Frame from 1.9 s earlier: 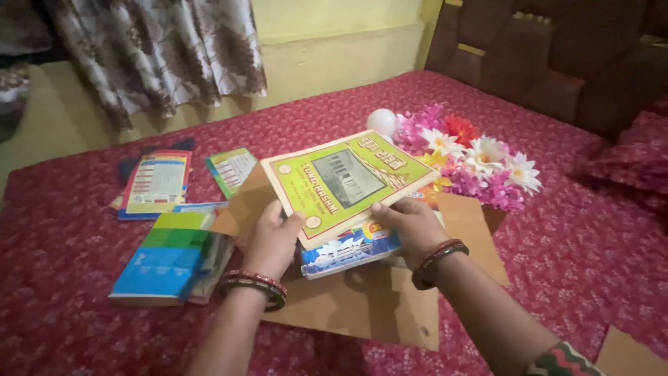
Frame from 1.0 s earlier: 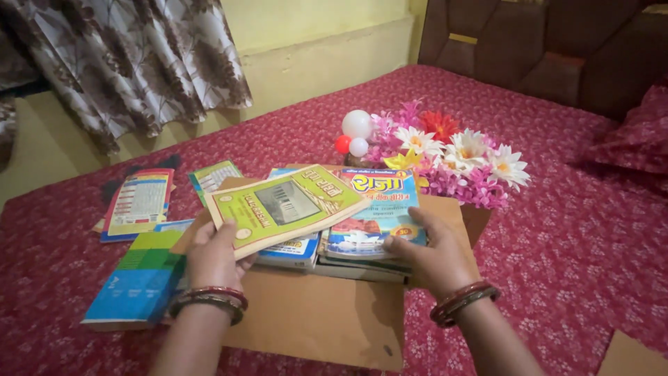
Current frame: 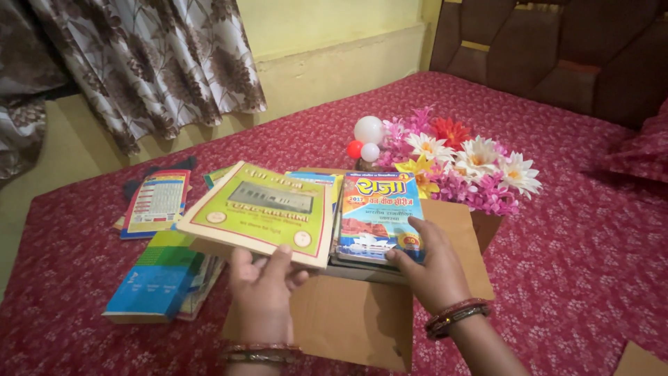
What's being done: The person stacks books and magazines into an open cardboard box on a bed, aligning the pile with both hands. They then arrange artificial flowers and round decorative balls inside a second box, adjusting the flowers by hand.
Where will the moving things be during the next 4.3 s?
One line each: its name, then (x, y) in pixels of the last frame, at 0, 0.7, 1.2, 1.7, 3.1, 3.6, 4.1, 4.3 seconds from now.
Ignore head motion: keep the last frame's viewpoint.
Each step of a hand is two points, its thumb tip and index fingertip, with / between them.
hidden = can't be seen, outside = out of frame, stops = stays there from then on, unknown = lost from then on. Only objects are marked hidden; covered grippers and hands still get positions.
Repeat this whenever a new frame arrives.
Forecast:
yellow-green Yug Rashmi booklet: (266, 209) (274, 214) (246, 214) (277, 214) (298, 213) stops
thick blue and green covered book: (159, 275) (159, 275) (159, 275) (159, 275) (164, 278) (153, 265) (221, 188) (288, 186)
left hand: (283, 248)/(272, 235) (279, 244)/(271, 234) (259, 245)/(249, 238) (283, 246)/(273, 238) (149, 309)/(150, 314) (125, 290)/(138, 290) (200, 212)/(170, 178) (271, 233)/(273, 191)
right hand: (390, 251)/(414, 218) (390, 251)/(418, 223) (385, 248)/(399, 220) (374, 265)/(375, 241) (367, 276)/(360, 245) (356, 283)/(354, 247) (349, 280)/(346, 243) (349, 283)/(346, 246)

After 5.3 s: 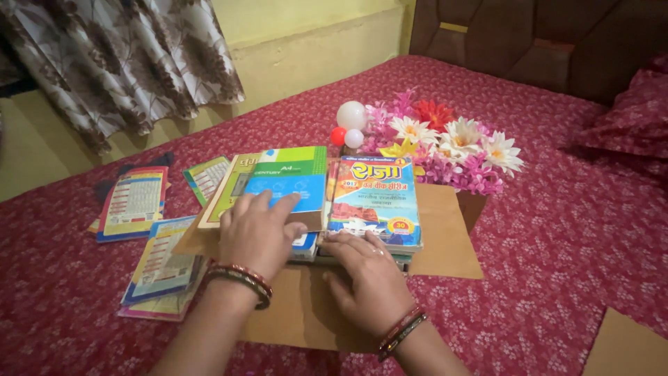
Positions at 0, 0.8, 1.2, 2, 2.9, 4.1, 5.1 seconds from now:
yellow-green Yug Rashmi booklet: (228, 191) (233, 182) (230, 181) (234, 193) (289, 241) stops
left hand: (303, 230)/(294, 197) (234, 205)/(214, 189) (229, 204)/(226, 186) (238, 197)/(219, 173) (276, 223)/(267, 190) (306, 228)/(285, 177) (282, 233)/(290, 201)
right hand: (330, 278)/(325, 245) (309, 239)/(335, 182) (289, 230)/(306, 189) (295, 232)/(317, 189) (295, 239)/(323, 204) (302, 239)/(332, 182) (303, 229)/(331, 186)

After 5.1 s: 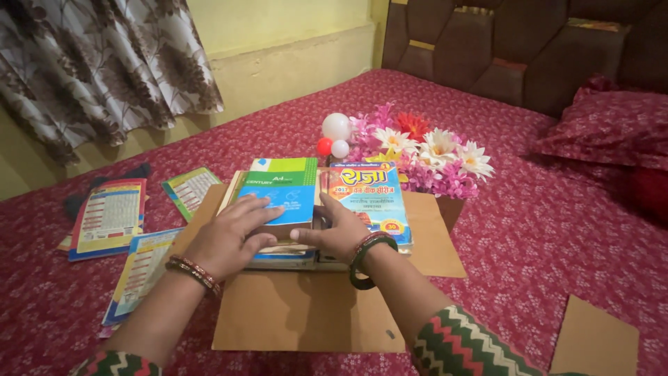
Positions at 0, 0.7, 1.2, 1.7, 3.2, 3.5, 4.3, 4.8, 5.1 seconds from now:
yellow-green Yug Rashmi booklet: (280, 251) (280, 251) (265, 244) (248, 237) (231, 225) stops
pink Raja 2020 guidebook: (123, 325) (123, 325) (123, 325) (123, 325) (172, 309) (169, 309) (196, 181) (384, 218) (377, 198)
blue and yellow Raja 2021 guidebooks: (144, 272) (144, 272) (144, 272) (144, 272) (156, 265) (151, 266) (229, 183) (420, 249) (415, 226)
left hand: (273, 241)/(280, 210) (269, 235)/(228, 197) (271, 250)/(233, 204) (240, 249)/(208, 218) (137, 287)/(144, 298) (144, 292)/(142, 295) (205, 254)/(188, 218) (353, 282)/(384, 248) (346, 264)/(374, 226)
right hand: (294, 236)/(318, 195) (291, 230)/(310, 196) (295, 224)/(309, 197) (296, 223)/(309, 193) (220, 273)/(208, 238) (222, 282)/(209, 240) (293, 188)/(273, 186) (444, 187)/(373, 192) (433, 186)/(365, 190)

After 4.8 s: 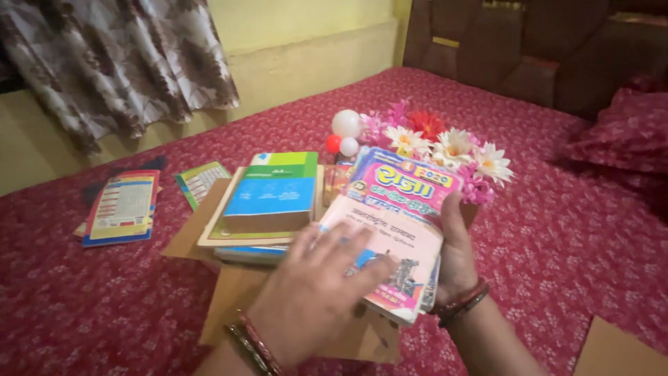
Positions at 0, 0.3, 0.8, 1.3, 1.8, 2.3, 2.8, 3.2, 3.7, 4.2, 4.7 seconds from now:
pink Raja 2020 guidebook: (388, 230) (376, 209) (375, 211) (374, 211) (374, 210) (370, 207) (375, 190) (346, 169) (379, 167) (389, 166) (382, 169)
blue and yellow Raja 2021 guidebooks: (430, 266) (423, 240) (340, 186) (339, 186) (407, 220) (403, 215) (375, 228) (367, 209) (375, 211) (376, 211) (370, 210)
left hand: (356, 292)/(391, 257) (350, 270)/(382, 231) (356, 256)/(383, 227) (351, 255)/(382, 228) (340, 255)/(365, 227) (337, 247)/(356, 220) (323, 235)/(342, 202) (325, 207)/(313, 185) (345, 207)/(337, 185) (349, 209)/(350, 186) (345, 211)/(348, 186)
right hand: (461, 192)/(383, 193) (449, 190)/(374, 191) (414, 195)/(389, 199) (399, 213)/(402, 211) (411, 225)/(400, 217) (407, 228)/(409, 216) (412, 215)/(403, 215) (393, 236)/(400, 232) (391, 233)/(405, 225) (368, 265)/(403, 200) (373, 261)/(407, 207)

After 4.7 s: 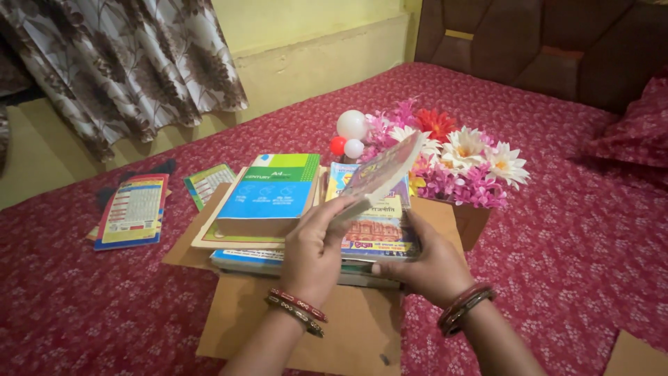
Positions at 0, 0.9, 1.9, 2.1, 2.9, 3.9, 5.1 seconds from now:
thick blue and green covered book: (271, 192) (271, 192) (282, 194) (275, 193) (281, 189) (281, 198) (234, 197)
pink Raja 2020 guidebook: (378, 178) (349, 137) (366, 216) (364, 215) (364, 212) (366, 214) (369, 206)
blue and yellow Raja 2021 guidebooks: (374, 217) (364, 211) (330, 183) (330, 183) hidden hidden hidden
left hand: (346, 219)/(348, 194) (309, 181)/(305, 153) (271, 165)/(267, 158) (252, 159)/(238, 145) (269, 197)/(257, 172) (291, 209)/(280, 156) (328, 257)/(326, 208)
right hand: (378, 270)/(414, 213) (357, 264)/(385, 219) (366, 273)/(390, 215) (366, 274)/(390, 214) (369, 259)/(398, 212) (366, 270)/(400, 211) (377, 261)/(401, 213)

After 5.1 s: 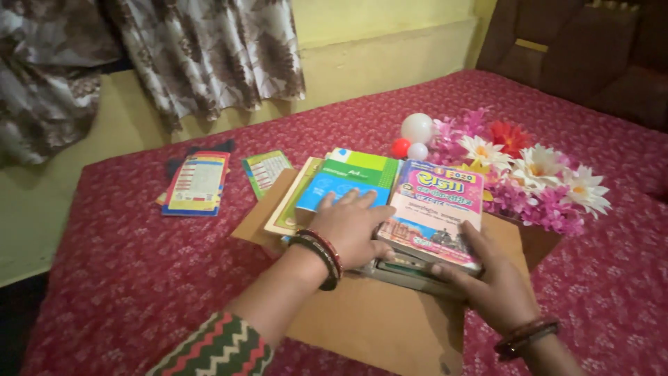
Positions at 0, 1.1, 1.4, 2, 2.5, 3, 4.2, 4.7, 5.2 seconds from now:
thin pink Raja booklet: hidden (259, 233) (259, 233) (254, 215) (201, 187) (352, 191) (369, 188) (360, 191) (362, 193)
left hand: (391, 258)/(393, 209) (240, 248)/(234, 234) (264, 252)/(262, 246) (263, 235)/(267, 234) (183, 226)/(184, 221) (326, 236)/(327, 221) (384, 188)/(373, 169) (373, 184)/(348, 166) (378, 194)/(357, 170)
right hand: (438, 271)/(467, 226) (342, 255)/(369, 205) (337, 255)/(368, 207) (335, 258)/(367, 210) (335, 262)/(369, 216) (336, 267)/(377, 229) (346, 264)/(372, 225) (371, 262)/(414, 210) (376, 266)/(406, 209)

